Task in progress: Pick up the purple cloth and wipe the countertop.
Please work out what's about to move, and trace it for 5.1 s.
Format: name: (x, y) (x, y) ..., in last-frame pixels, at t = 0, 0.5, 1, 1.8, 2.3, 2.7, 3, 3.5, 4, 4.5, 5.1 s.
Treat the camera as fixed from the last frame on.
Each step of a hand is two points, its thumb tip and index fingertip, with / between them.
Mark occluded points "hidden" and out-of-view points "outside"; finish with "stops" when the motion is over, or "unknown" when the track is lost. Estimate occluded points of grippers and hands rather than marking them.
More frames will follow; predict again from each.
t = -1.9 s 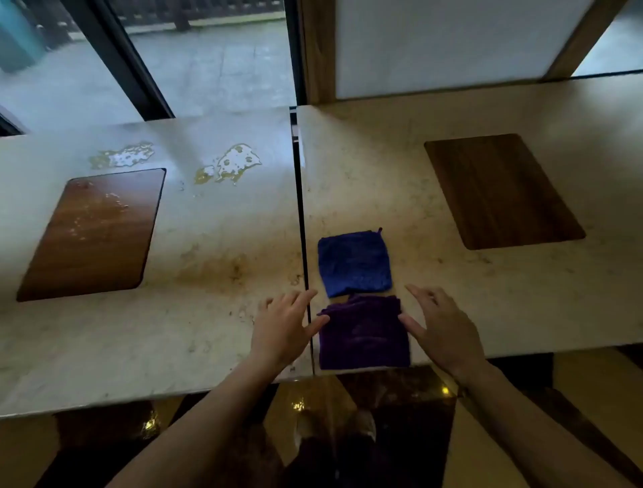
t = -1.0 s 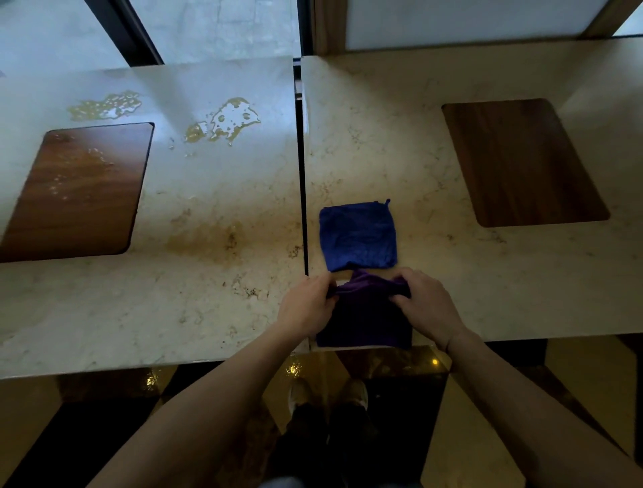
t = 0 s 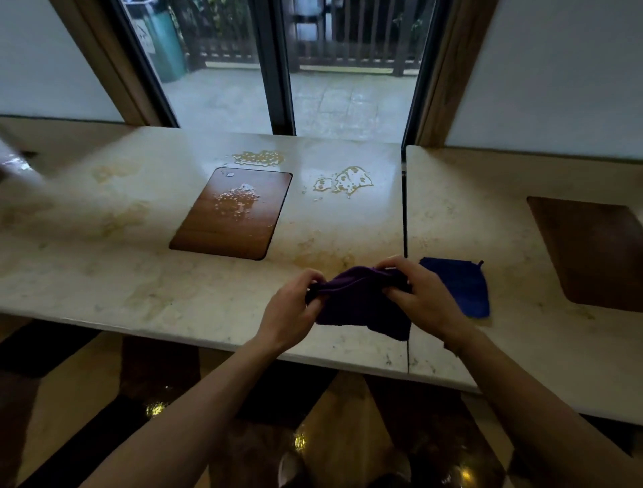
purple cloth: (360, 300) (360, 331) (367, 328) (367, 287) (373, 210) (381, 174) (380, 147) (350, 164) (347, 262) (305, 307) (348, 181)
left hand: (323, 292)/(326, 284) (329, 316)/(334, 309) (341, 308)/(340, 292) (290, 293)/(280, 269) (290, 276)/(278, 269) (305, 208)/(300, 194) (305, 209)/(300, 193) (306, 206)/(301, 192) (305, 207)/(302, 193) stops
right hand: (385, 285)/(375, 270) (384, 320)/(376, 302) (385, 321)/(393, 296) (341, 288)/(364, 268) (350, 215)/(367, 204) (361, 180)/(377, 171) (361, 151)/(374, 145) (334, 173)/(340, 161) (325, 270)/(347, 253) (272, 298)/(305, 291) (327, 182)/(347, 173)

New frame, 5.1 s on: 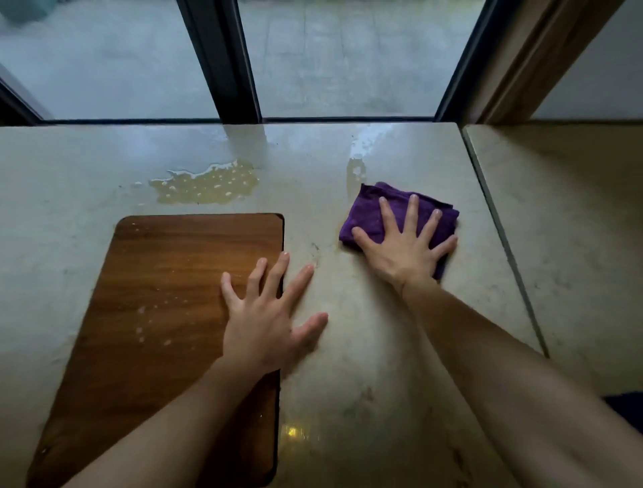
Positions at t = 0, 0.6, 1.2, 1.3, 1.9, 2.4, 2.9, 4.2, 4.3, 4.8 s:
purple cloth: (400, 224) (356, 134) (343, 310) (348, 394) outside outside (312, 263) (249, 278) (240, 321) outside
left hand: (322, 308)/(308, 260) (321, 310)/(305, 267) (290, 337)/(285, 314) (275, 391)/(272, 361) (195, 439)/(205, 378) (195, 441)/(206, 377) (202, 442)/(211, 381) (196, 435)/(202, 379) (180, 441)/(186, 387) (5, 440)/(13, 397)
right hand: (355, 229)/(386, 200) (325, 146)/(335, 123) (308, 338)/(314, 287) (311, 435)/(321, 366) outside outside/(270, 477) (260, 257)/(294, 226) (203, 299)/(219, 258) (190, 352)/(217, 299) outside

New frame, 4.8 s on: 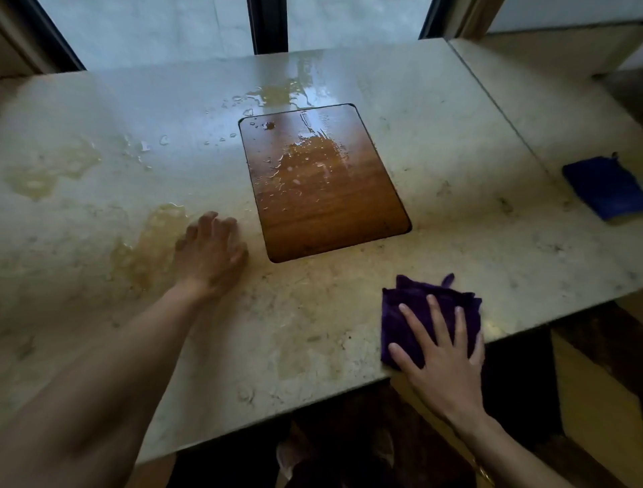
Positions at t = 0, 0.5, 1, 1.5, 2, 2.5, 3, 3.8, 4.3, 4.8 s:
purple cloth: (430, 323) (376, 339) (335, 185) (312, 72) (275, 68) (298, 160) (363, 336) (285, 254) (274, 105) (241, 65)
left hand: (241, 246)/(231, 225) (244, 245)/(237, 223) (246, 241)/(240, 221) (239, 232)/(241, 219) (240, 238)/(242, 221) (244, 249)/(239, 222) (244, 245)/(241, 220) (230, 229)/(230, 212) (237, 230)/(237, 220) (235, 225)/(235, 217)
right hand: (395, 345)/(408, 304) (322, 344)/(343, 309) (297, 197)/(309, 171) (279, 72)/(291, 59) (256, 80)/(247, 71) (283, 185)/(267, 170) (342, 365)/(326, 336) (249, 254)/(259, 224) (240, 101)/(244, 87) (211, 69)/(208, 60)

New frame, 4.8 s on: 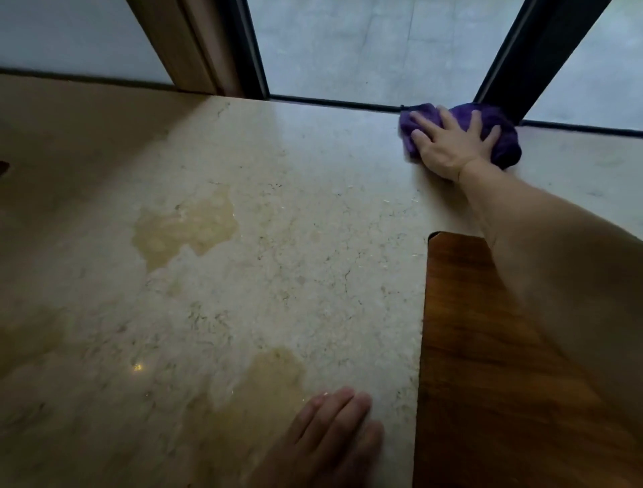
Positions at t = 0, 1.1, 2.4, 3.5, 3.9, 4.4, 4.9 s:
purple cloth: (460, 137) outside (406, 173) (237, 433) outside outside (287, 305)
left hand: (369, 448)/(372, 419) (175, 393)/(187, 338) (185, 395)/(190, 345) (173, 394)/(190, 337) (164, 405)/(185, 342) (167, 403)/(187, 343) (149, 381)/(170, 336)
right hand: (414, 133)/(413, 117) outside (355, 166)/(381, 138) (179, 457)/(206, 387) outside outside (246, 272)/(276, 242)

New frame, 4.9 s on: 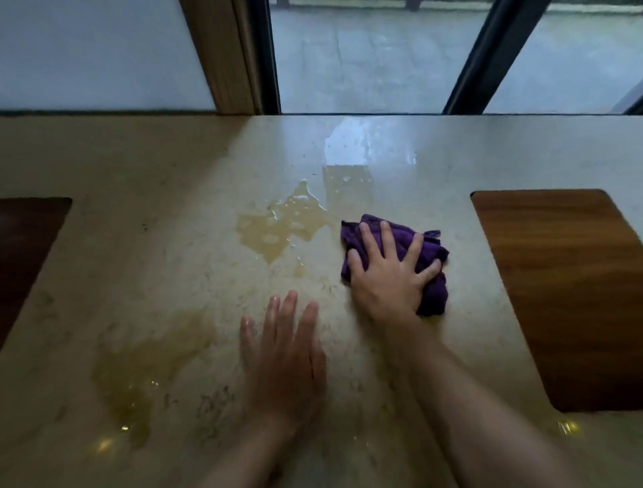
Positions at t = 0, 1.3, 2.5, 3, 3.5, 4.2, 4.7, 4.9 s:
purple cloth: (394, 262) (341, 315) (313, 400) (315, 160) (273, 143) outside outside outside
left hand: (312, 343)/(309, 308) (302, 363)/(306, 350) (74, 384)/(81, 342) unknown
right hand: (356, 244)/(368, 218) (305, 344)/(288, 310) (275, 366)/(304, 332) (281, 145)/(296, 132) (242, 146)/(244, 131) outside/(190, 456) outside outside

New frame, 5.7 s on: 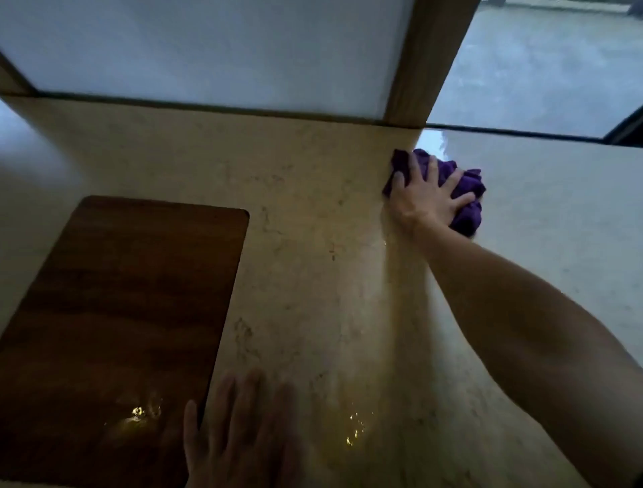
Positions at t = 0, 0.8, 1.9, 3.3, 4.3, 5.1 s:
purple cloth: (436, 190) (373, 273) outside (306, 184) outside (308, 275)
left hand: (287, 428)/(280, 382) (288, 433)/(281, 379) (267, 453)/(281, 396) (246, 432)/(242, 369) (69, 436)/(72, 390) (66, 450)/(81, 398)
right hand: (401, 175)/(415, 158) (334, 284)/(323, 252) outside (269, 196)/(264, 174) outside (266, 252)/(279, 222)

